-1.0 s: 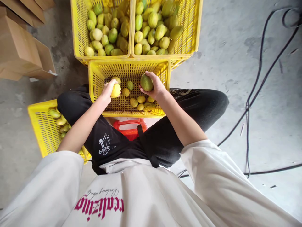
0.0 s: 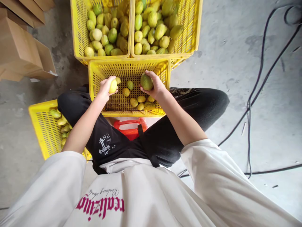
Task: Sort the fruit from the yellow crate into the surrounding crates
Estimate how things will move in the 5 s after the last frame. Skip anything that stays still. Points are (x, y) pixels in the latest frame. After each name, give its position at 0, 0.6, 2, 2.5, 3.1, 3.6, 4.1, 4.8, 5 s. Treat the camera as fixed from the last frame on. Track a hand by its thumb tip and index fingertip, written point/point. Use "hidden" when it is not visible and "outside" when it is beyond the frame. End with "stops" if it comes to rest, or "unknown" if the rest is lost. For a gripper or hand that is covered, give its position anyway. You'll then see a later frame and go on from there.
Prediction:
bright yellow lemon: (112, 86) (112, 86) (113, 85) (115, 84) stops
left hand: (123, 69)/(113, 77) (121, 69)/(116, 80) (120, 62)/(117, 76) (128, 71)/(117, 77) (117, 67)/(115, 76) (120, 71)/(120, 76) (125, 74)/(119, 77) (117, 74)/(115, 76) (119, 70)/(117, 75)

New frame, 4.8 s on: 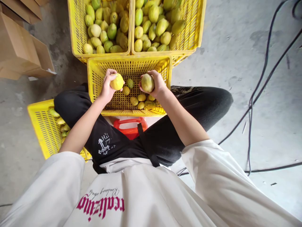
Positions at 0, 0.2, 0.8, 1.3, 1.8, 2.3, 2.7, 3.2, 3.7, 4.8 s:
bright yellow lemon: (117, 82) (117, 83) (117, 85) (114, 85) (114, 85) (113, 89) (113, 88) (107, 86) (109, 87) (114, 92)
left hand: (117, 73)/(114, 75) (119, 68)/(117, 74) (121, 68)/(119, 72) (118, 64)/(115, 78) (122, 64)/(116, 77) (120, 72)/(117, 80) (122, 71)/(116, 81) (113, 64)/(111, 76) (115, 63)/(114, 78) (123, 80)/(115, 83)

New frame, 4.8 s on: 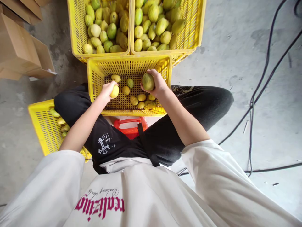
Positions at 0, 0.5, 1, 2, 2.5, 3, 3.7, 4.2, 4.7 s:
bright yellow lemon: (114, 91) (114, 91) (104, 83) (112, 86) (117, 85) (111, 83) (109, 84) (115, 85) (112, 83)
green lemon: (148, 82) (148, 82) (150, 81) (150, 79) (144, 79) (144, 79) (151, 80) (143, 78) (155, 79)
left hand: (123, 80)/(115, 83) (121, 76)/(117, 83) (103, 55)/(109, 73) (115, 65)/(115, 76) (116, 65)/(117, 77) (107, 62)/(111, 72) (107, 60)/(111, 73) (114, 61)/(118, 73) (112, 69)/(111, 74)
right hand: (145, 59)/(147, 73) (145, 60)/(147, 72) (145, 59)/(150, 71) (145, 63)/(150, 70) (143, 55)/(145, 68) (143, 51)/(144, 68) (149, 58)/(150, 71) (137, 57)/(144, 68) (152, 60)/(154, 70)

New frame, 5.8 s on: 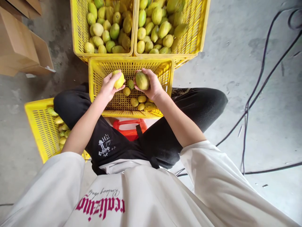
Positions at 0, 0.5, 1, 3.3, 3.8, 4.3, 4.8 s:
bright yellow lemon: (118, 79) (106, 66) (89, 33) stops
green lemon: (143, 81) (156, 54) (150, 32) stops
yellow lemon: (134, 102) (134, 102) (134, 102) hidden hidden (117, 74) (106, 63)
large yellow-green lemon: hidden hidden hidden (151, 80) (156, 79) (164, 57) (144, 64)
left hand: (123, 67)/(120, 69) (95, 55)/(107, 53) unknown
right hand: (139, 65)/(136, 71) (161, 48)/(150, 54) (148, 93)/(146, 92) (148, 83)/(148, 76) (156, 73)/(154, 72) (155, 43)/(160, 49) (141, 34)/(144, 53)

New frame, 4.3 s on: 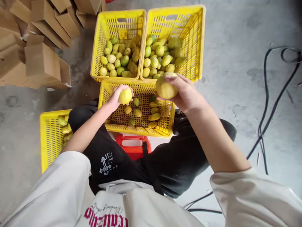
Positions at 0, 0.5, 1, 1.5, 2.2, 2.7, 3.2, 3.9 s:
yellow lemon: (125, 96) (117, 86) (116, 85) (122, 85) (114, 87) (114, 88) (113, 94) (121, 91)
large yellow-green lemon: (167, 86) (149, 89) (158, 88) (159, 85) (157, 86) (158, 86) (161, 93) (150, 88)
left hand: (131, 80)/(130, 90) (111, 72)/(120, 78) (112, 71)/(117, 76) (121, 73)/(122, 76) (112, 76)/(116, 78) (110, 76)/(113, 79) (111, 83)/(113, 87) (120, 78)/(122, 81)
right hand: (159, 76)/(163, 79) (147, 67)/(149, 79) (154, 71)/(158, 80) (158, 70)/(160, 77) (155, 70)/(158, 78) (158, 73)/(155, 80) (159, 81)/(165, 84) (150, 77)/(152, 80)

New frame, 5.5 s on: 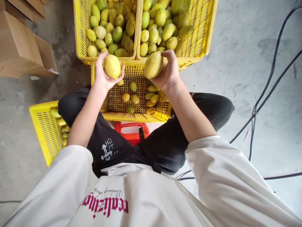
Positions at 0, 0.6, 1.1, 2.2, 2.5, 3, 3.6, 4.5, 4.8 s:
yellow lemon: (112, 66) hidden hidden (120, 75) (116, 79) (114, 76) (114, 79) (113, 77) (113, 76)
large yellow-green lemon: (153, 65) (152, 70) (164, 75) (149, 72) (153, 73) (154, 75) (148, 74) (164, 79) (165, 73)
right hand: (158, 46)/(159, 56) (150, 47)/(154, 60) (164, 53)/(165, 64) (143, 53)/(149, 62) (148, 54)/(153, 64) (151, 52)/(157, 61) (148, 57)/(151, 60) (162, 61)/(168, 67) (168, 51)/(169, 61)

